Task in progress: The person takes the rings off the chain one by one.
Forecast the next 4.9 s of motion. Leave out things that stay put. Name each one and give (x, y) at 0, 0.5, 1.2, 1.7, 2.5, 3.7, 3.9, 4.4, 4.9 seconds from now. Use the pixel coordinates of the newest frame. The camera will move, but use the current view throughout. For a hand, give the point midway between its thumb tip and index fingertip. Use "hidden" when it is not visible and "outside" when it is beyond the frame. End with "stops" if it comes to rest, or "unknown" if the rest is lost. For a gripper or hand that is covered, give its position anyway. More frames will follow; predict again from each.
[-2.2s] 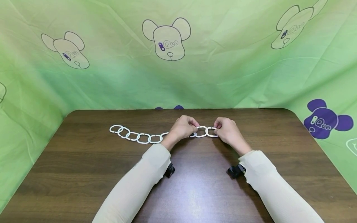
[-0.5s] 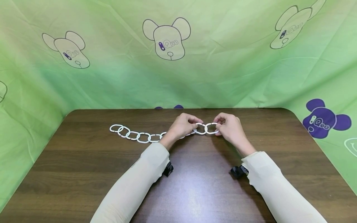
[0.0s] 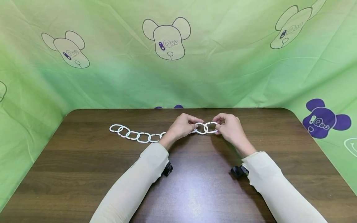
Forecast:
white plastic ring: (211, 128) (210, 128) (208, 128) (207, 129) (208, 130) (209, 130) (210, 130) (219, 124) (228, 118)
right hand: (225, 125) (223, 123) (220, 124) (219, 123) (220, 124) (220, 125) (221, 125) (231, 119) (241, 114)

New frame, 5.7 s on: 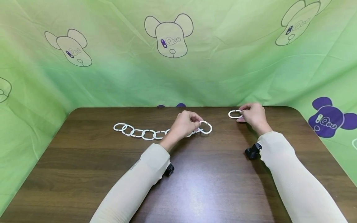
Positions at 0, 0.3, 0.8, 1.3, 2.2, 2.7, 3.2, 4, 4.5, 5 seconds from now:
left hand: (210, 124) (210, 124) (210, 125) (210, 126) (208, 125) (208, 126) (207, 125) (206, 124) (203, 126) (203, 130)
right hand: (249, 111) (250, 112) (250, 113) (250, 112) (231, 120) (221, 123) stops

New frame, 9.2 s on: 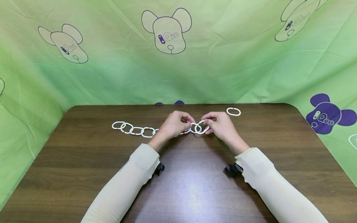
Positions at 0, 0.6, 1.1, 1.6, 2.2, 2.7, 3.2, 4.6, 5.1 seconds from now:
white plastic ring: (202, 127) (202, 128) (202, 129) (204, 129) (210, 125) (219, 121) (234, 119) (246, 118) (246, 118)
right hand: (213, 121) (211, 122) (211, 122) (213, 122) (221, 119) (233, 117) (248, 115) (259, 115) (260, 116)

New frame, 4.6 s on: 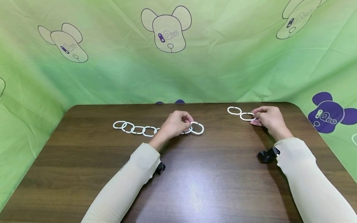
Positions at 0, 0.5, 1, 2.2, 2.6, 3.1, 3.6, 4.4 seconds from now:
right hand: (260, 114) (261, 114) (262, 114) (223, 118) (216, 121) (210, 122) stops

